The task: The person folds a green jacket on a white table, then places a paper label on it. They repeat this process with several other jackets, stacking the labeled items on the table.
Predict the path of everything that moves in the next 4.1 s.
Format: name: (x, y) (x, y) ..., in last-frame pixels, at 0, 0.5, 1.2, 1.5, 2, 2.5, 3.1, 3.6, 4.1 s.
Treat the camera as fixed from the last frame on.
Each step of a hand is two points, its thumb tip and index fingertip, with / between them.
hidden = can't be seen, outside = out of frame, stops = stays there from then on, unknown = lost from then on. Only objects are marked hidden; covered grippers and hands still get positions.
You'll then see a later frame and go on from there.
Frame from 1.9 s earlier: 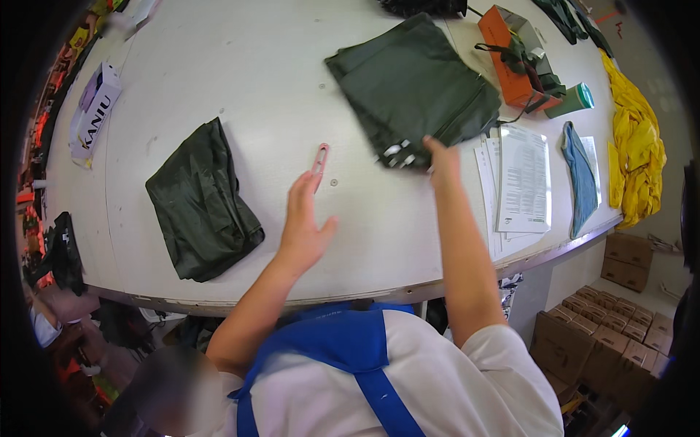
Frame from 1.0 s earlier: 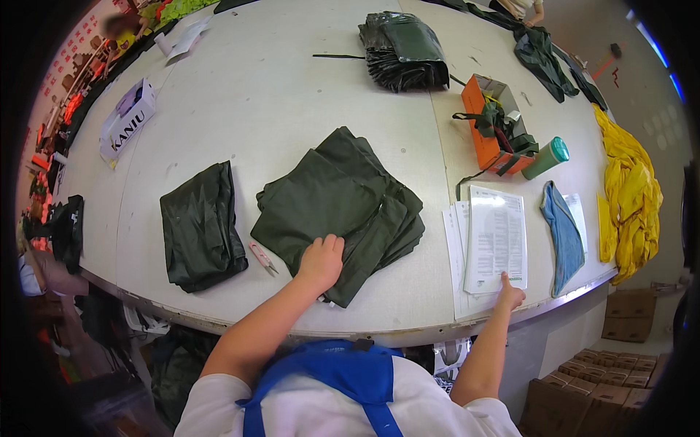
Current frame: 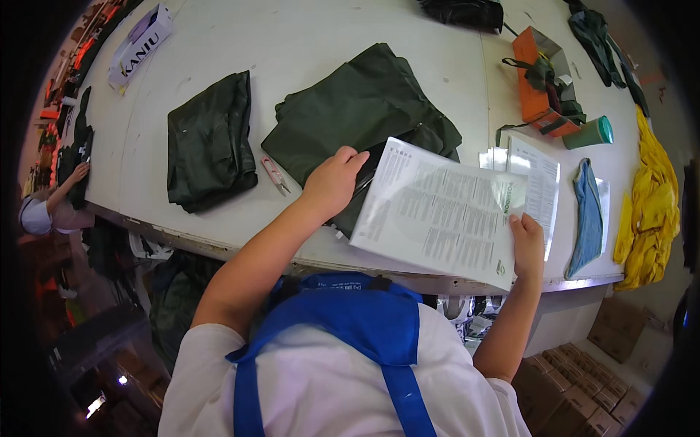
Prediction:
green fabric pouch: (334, 142) (350, 154) (332, 162) (323, 129) (301, 53) (280, 51) stops
green fabric pouch: hidden hidden hidden hidden (380, 131) (367, 134) (356, 140) (317, 120) (337, 103)
glossy printed label sheet: (440, 213) (408, 188) (397, 178) (384, 157) (346, 44) (328, 33) stops
glossy printed label sheet: hidden (528, 199) (528, 199) (528, 199) (532, 202) (460, 213) (440, 189) (383, 127) (406, 102)
left hand: (350, 175)/(366, 156) (377, 188)/(395, 176) (372, 200)/(382, 182) (345, 154)/(354, 147) (347, 96)/(356, 78) (363, 141)/(360, 137) (386, 167)/(385, 162) (337, 107)/(341, 105) (356, 169)/(356, 157)
right hand: (511, 219)/(505, 226) (415, 191)/(409, 186) (457, 182)/(483, 178) (529, 246)/(537, 261) (540, 260)/(539, 266) (526, 235)/(521, 235) (486, 202)/(482, 201) (519, 224)/(544, 243) (538, 253)/(541, 258)

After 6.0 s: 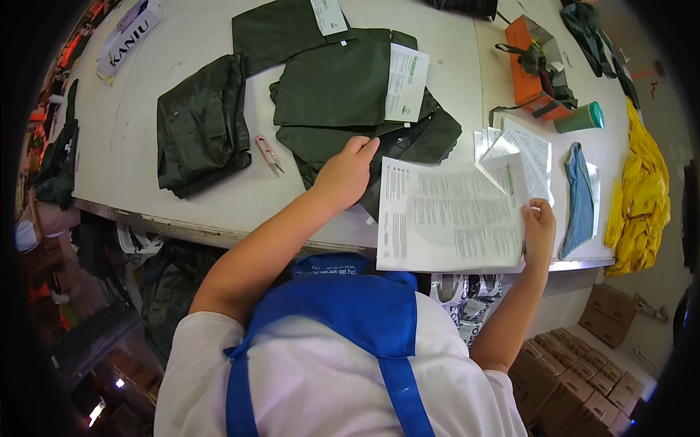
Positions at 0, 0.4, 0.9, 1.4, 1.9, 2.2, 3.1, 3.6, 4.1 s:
green fabric pouch: (334, 85) (334, 85) (334, 85) (334, 85) (334, 85) (334, 85) (332, 86) (332, 87) (336, 65)
green fabric pouch: (334, 153) (333, 158) (337, 161) (330, 167) (333, 162) (331, 159) (388, 60) (300, 10) (300, 10)
glossy printed label sheet: (407, 83) (407, 83) (407, 83) (407, 83) (407, 83) (407, 83) (407, 85) (407, 86) (403, 52)
glossy printed label sheet: (451, 215) (444, 167) (415, 181) (411, 178) (415, 182) (412, 182) (379, 197) outside outside
glossy printed label sheet: hidden hidden (510, 183) (510, 183) (510, 183) (511, 195) (580, 193) (503, 186) (486, 184)
green fabric straps: (532, 59) (532, 59) (534, 60) (528, 61) (553, 75) stops
left hand: (364, 167)/(377, 145) (372, 181)/(390, 159) (367, 195)/(381, 176) (365, 203)/(379, 182) (366, 197)/(380, 179) (366, 190)/(380, 173) outside (337, 128)/(351, 112) (353, 94)/(350, 80)
right hand: (528, 209)/(530, 207) (490, 178)/(492, 180) (544, 74)/(554, 76) (550, 71)/(553, 72) (562, 114)/(579, 116) (530, 230)/(538, 241) (580, 246)/(580, 239) (544, 235)/(541, 226) (532, 232)/(529, 224)

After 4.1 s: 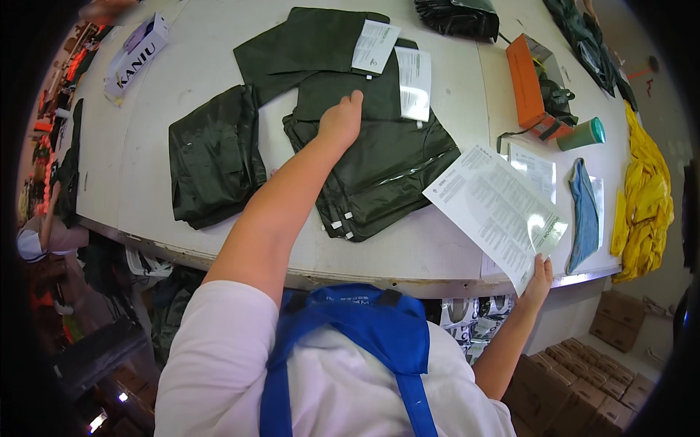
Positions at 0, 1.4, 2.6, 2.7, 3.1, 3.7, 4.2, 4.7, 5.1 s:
green fabric pouch: (350, 98) (388, 99) stops
green fabric pouch: hidden (387, 165) (365, 187) (365, 187) (363, 184) (364, 179) (352, 175) (363, 181) (323, 89)
glossy printed label sheet: (413, 84) (429, 82) stops
glossy printed label sheet: (495, 214) (374, 75) stops
glossy printed label sheet: hidden (534, 205) (540, 221) (539, 225) (529, 227) (534, 206) (452, 216) (440, 225) (409, 141)
left hand: (366, 127)/(364, 114) (367, 178)/(370, 145) (373, 225)/(388, 206) (372, 226)/(390, 207) (373, 226)/(389, 209) (377, 226)/(391, 200) (386, 226)/(405, 199) (401, 238)/(421, 213) (382, 156)/(405, 139)
right hand: (539, 256)/(537, 248) (522, 220)/(542, 235) (553, 266)/(559, 263) (552, 268)/(555, 268) (544, 263)/(546, 271) (566, 262)/(559, 260) (509, 230)/(503, 227) (463, 236)/(457, 233) (434, 166)/(428, 152)

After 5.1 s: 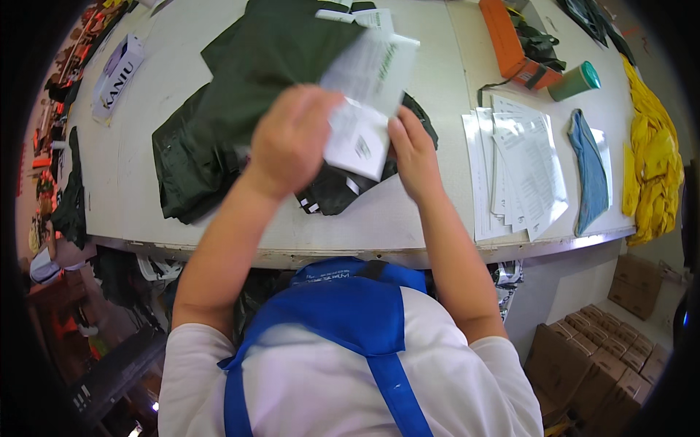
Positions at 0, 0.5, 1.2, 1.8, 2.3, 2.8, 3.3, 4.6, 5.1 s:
green fabric pouch: (279, 71) (288, 22) (288, 22) (288, 22) hidden hidden hidden hidden hidden
green fabric pouch: hidden (355, 132) (341, 150) (322, 150) (294, 53) (290, 22) (290, 22) (290, 22) hidden
green fabric pouch: hidden hidden hidden hidden hidden (362, 127) (356, 146) (312, 111) (283, 59)
glossy printed label sheet: (370, 104) (326, 42) (326, 42) (326, 42) hidden hidden hidden hidden hidden
glossy printed label sheet: (528, 175) (523, 169) (488, 143) (429, 160) (367, 73) (328, 35) (328, 35) (328, 35) hidden
glossy printed label sheet: hidden hidden hidden hidden (515, 165) (515, 165) (528, 155) (414, 140) (353, 49)
left hand: (323, 121)/(339, 97) (351, 162)/(353, 152) (355, 179)/(361, 169) (361, 190)/(372, 161) (330, 97)/(329, 50) (345, 171)/(342, 157) (351, 184)/(352, 175) (360, 191)/(381, 172) (340, 175)/(341, 151)
right hand: (395, 124)/(390, 111) (543, 221)/(546, 225) (551, 197)/(549, 196) (474, 182)/(470, 184) (419, 120)/(422, 103) (535, 209)/(548, 221) (563, 209)/(563, 203) (407, 178)/(407, 160) (533, 207)/(548, 228)

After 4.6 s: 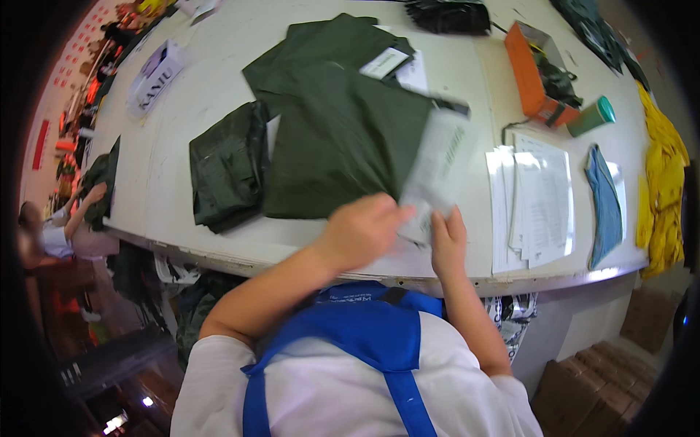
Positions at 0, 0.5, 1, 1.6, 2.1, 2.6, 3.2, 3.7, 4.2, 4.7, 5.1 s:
green fabric pouch: (345, 142) (320, 91) stops
green fabric pouch: hidden (379, 169) (381, 169) (375, 189) (352, 184) (352, 191) (315, 77) stops
green fabric pouch: hidden hidden hidden hidden hidden hidden (375, 174) (387, 181) (384, 182) (363, 180) (363, 176)
glossy printed label sheet: (437, 175) (384, 86) stops
glossy printed label sheet: (544, 197) (544, 197) (542, 198) (573, 217) (468, 223) (430, 210) (348, 70) stops
glossy printed label sheet: hidden hidden hidden hidden hidden (542, 210) (545, 200) (551, 206) (512, 200) (481, 223) (464, 210)
left hand: (388, 220)/(407, 203) (367, 204)/(369, 182) (355, 180)/(365, 172) (378, 222)/(386, 206) (384, 217)/(394, 203) (395, 234)/(416, 217) (359, 198)/(364, 176) (371, 213)/(383, 199) (375, 218)/(386, 203) (375, 218)/(389, 188) (392, 226)/(409, 194)
right hand: (430, 210)/(431, 193) (548, 239)/(562, 259) (555, 239)/(553, 247) (589, 251)/(587, 247) (532, 224)/(526, 222) (436, 210)/(432, 200) (544, 237)/(566, 258) (563, 240)/(551, 235) (547, 235)/(544, 236) (553, 241)/(548, 240) (512, 219)/(509, 220)

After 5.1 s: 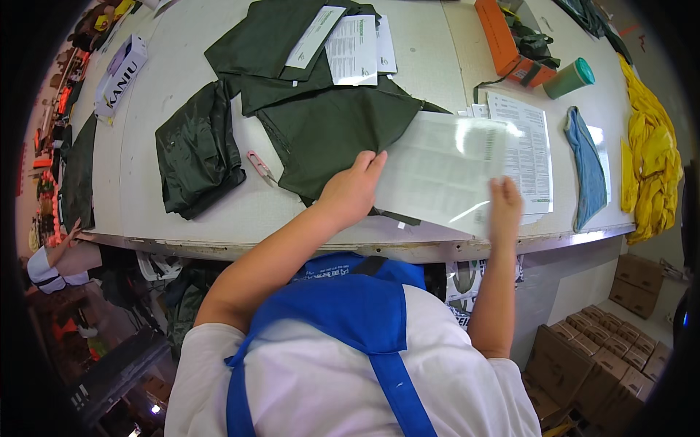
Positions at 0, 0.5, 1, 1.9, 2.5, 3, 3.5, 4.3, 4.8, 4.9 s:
green fabric pouch: (334, 142) (286, 85) (300, 62) (289, 60) (289, 60) (289, 60) hidden hidden hidden hidden
green fabric pouch: hidden hidden hidden (351, 156) (341, 144) (359, 156) (278, 71) stops
green fabric pouch: hidden hidden hidden hidden hidden hidden (363, 173) (347, 155) (339, 142) (332, 141)
glossy printed label sheet: (441, 173) (363, 110) (351, 81) (356, 48) (356, 48) (356, 48) hidden hidden hidden hidden
glossy printed label sheet: hidden (519, 153) (519, 153) (522, 174) (450, 216) (428, 191) (356, 64) (345, 53) stops
glossy printed label sheet: hidden hidden hidden hidden hidden (520, 162) (520, 162) (500, 155) (447, 208) (446, 183)
left hand: (365, 191)/(382, 157) (308, 131)/(327, 87) (280, 93)/(294, 46) (344, 186)/(363, 172) (366, 167)/(359, 163) (404, 193)/(398, 190) (342, 110)/(335, 91) (375, 192)/(371, 182) (353, 166)/(351, 161) (363, 168)/(358, 166)
right hand: (493, 180)/(490, 181) (386, 116)/(382, 111) (435, 99)/(434, 89) (551, 209)/(554, 208) (526, 203)/(520, 200) (446, 193)/(444, 188) (439, 118)/(453, 102) (543, 196)/(548, 192) (517, 209)/(512, 209) (509, 200)/(504, 198)

